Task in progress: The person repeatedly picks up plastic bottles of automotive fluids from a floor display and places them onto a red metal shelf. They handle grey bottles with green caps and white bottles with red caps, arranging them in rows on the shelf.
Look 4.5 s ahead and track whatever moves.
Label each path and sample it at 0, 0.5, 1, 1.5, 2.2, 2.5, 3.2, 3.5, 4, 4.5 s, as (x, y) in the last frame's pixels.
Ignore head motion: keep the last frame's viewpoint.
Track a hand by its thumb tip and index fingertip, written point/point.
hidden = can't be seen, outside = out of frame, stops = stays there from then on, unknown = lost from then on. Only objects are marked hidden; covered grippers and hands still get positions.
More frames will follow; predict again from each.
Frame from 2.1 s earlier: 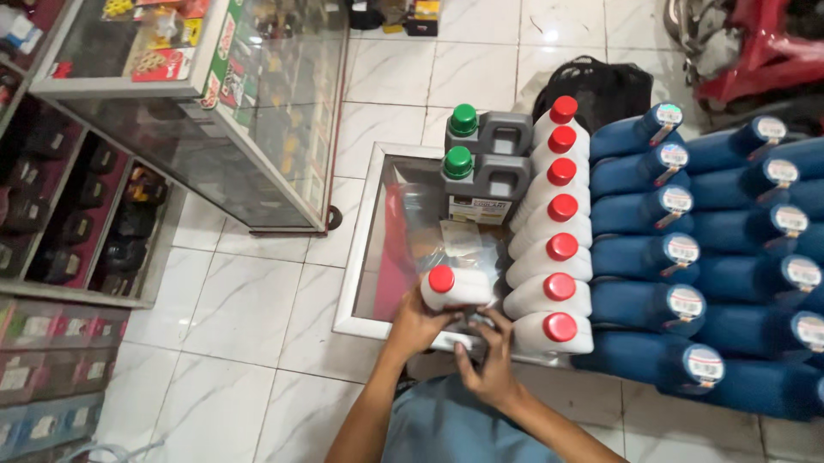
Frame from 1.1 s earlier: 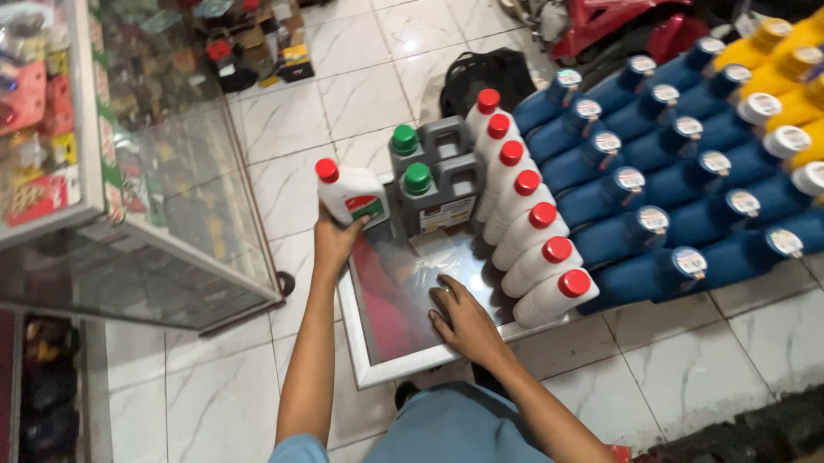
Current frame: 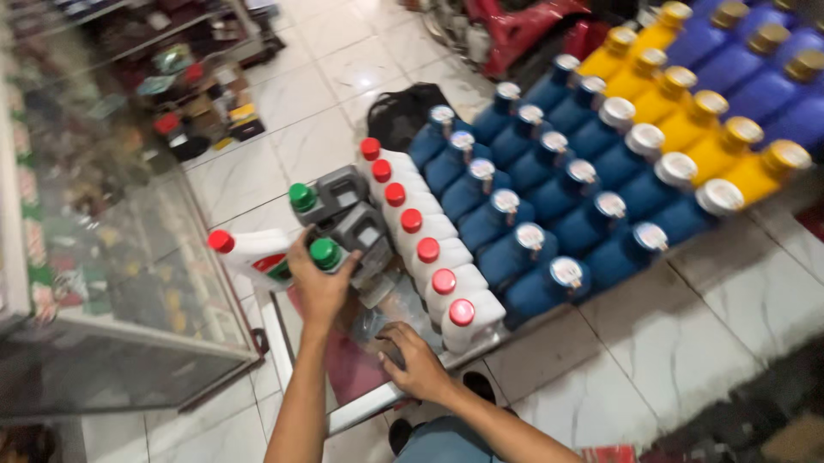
grey coolant jug with green cap: (354, 247) (357, 262) (359, 306) (359, 308) (376, 367) outside outside outside hidden hidden
left hand: (357, 254)/(308, 229) (375, 284)/(331, 272) (384, 326)/(359, 316) (386, 326)/(345, 316) (396, 406)/(349, 398) outside outside outside unknown
right hand: (382, 358)/(379, 337) (388, 344)/(398, 297) (388, 341)/(401, 289) (390, 342)/(401, 292) (397, 389)/(385, 323) outside/(325, 441) outside outside unknown

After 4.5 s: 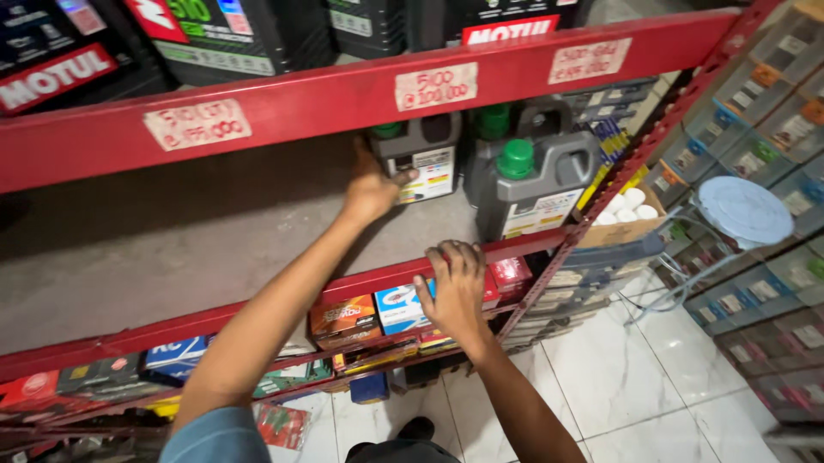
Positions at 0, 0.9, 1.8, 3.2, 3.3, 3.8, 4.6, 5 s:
grey coolant jug with green cap: (417, 157) (489, 39) stops
left hand: (414, 174)/(355, 135) (455, 245)/(438, 207) outside unknown
right hand: (415, 276)/(430, 249) (440, 287)/(449, 255) outside outside outside outside outside outside

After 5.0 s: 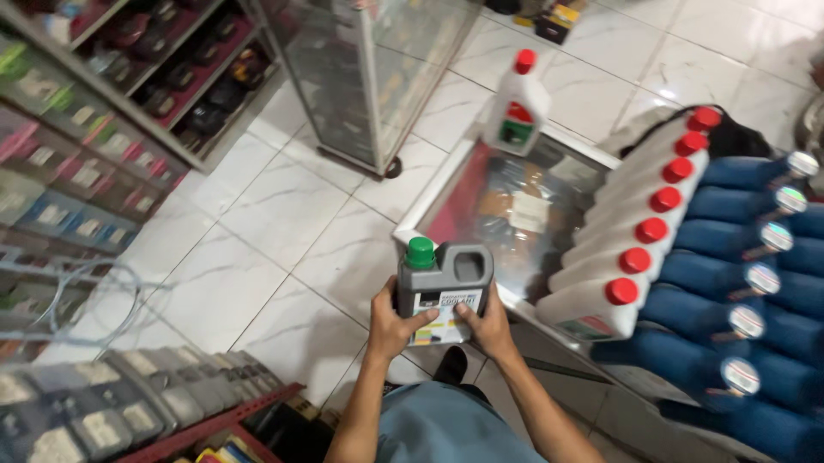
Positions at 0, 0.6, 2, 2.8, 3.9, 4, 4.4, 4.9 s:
grey coolant jug with green cap: (443, 291) (248, 379) outside outside stops
left hand: (437, 312)/(419, 283) (228, 435)/(186, 420) outside outside unknown
right hand: (458, 306)/(474, 273) (282, 377)/(269, 348) outside outside outside outside outside outside

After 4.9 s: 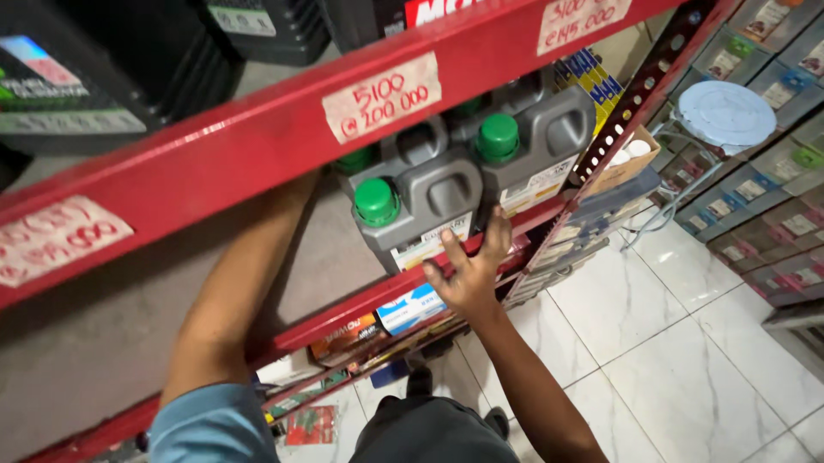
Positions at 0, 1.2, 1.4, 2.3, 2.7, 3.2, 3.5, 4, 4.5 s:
left hand: (304, 108)/(306, 110) (442, 355)/(452, 340) outside outside outside outside outside outside outside
right hand: (424, 262)/(445, 228) (549, 405)/(571, 383) outside outside unknown

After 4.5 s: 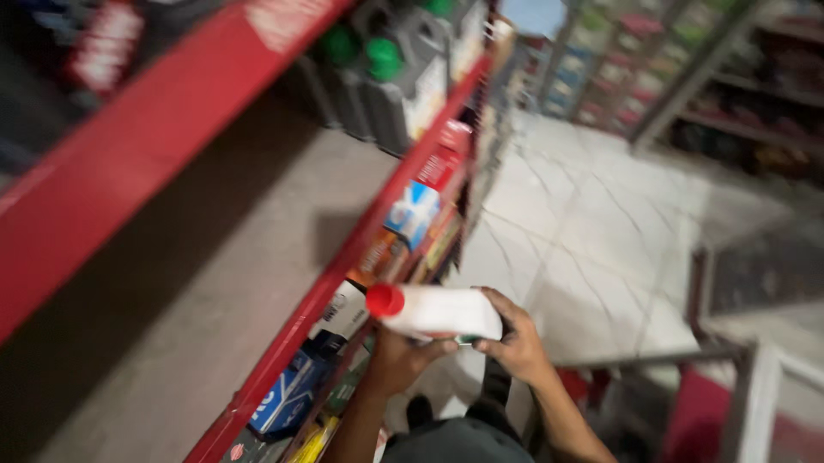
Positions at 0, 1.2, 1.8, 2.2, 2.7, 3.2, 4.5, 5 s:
white coolant bottle with red cap: (438, 314) (191, 190) hidden hidden hidden hidden hidden hidden
left hand: (456, 346)/(446, 311) (211, 207)/(168, 188) (104, 187)/(74, 192) (130, 188)/(107, 199) (203, 160)/(176, 173) (349, 379)/(360, 333) (645, 440)/(658, 428) (666, 430)/(673, 421)
right hand: (475, 345)/(480, 292) (289, 252)/(296, 243) (271, 232)/(277, 224) (269, 234)/(274, 228) (287, 231)/(296, 230) (344, 249)/(349, 245) outside outside

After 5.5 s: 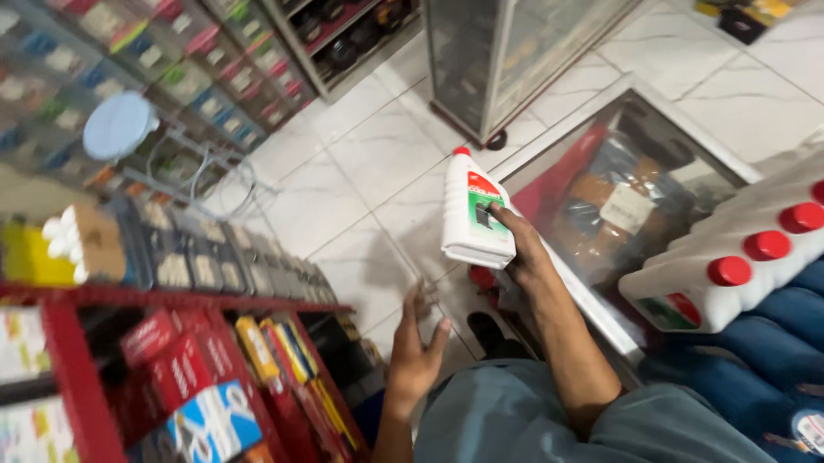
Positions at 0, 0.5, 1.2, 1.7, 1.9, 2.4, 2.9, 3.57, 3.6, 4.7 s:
white coolant bottle with red cap: (476, 212) (301, 295) outside outside outside outside outside hidden hidden hidden
left hand: (448, 320)/(418, 283) (342, 395)/(263, 353) outside outside outside outside outside outside outside outside
right hand: (497, 208)/(482, 212) (335, 291)/(323, 270) outside outside outside outside outside outside outside (302, 325)/(298, 301)

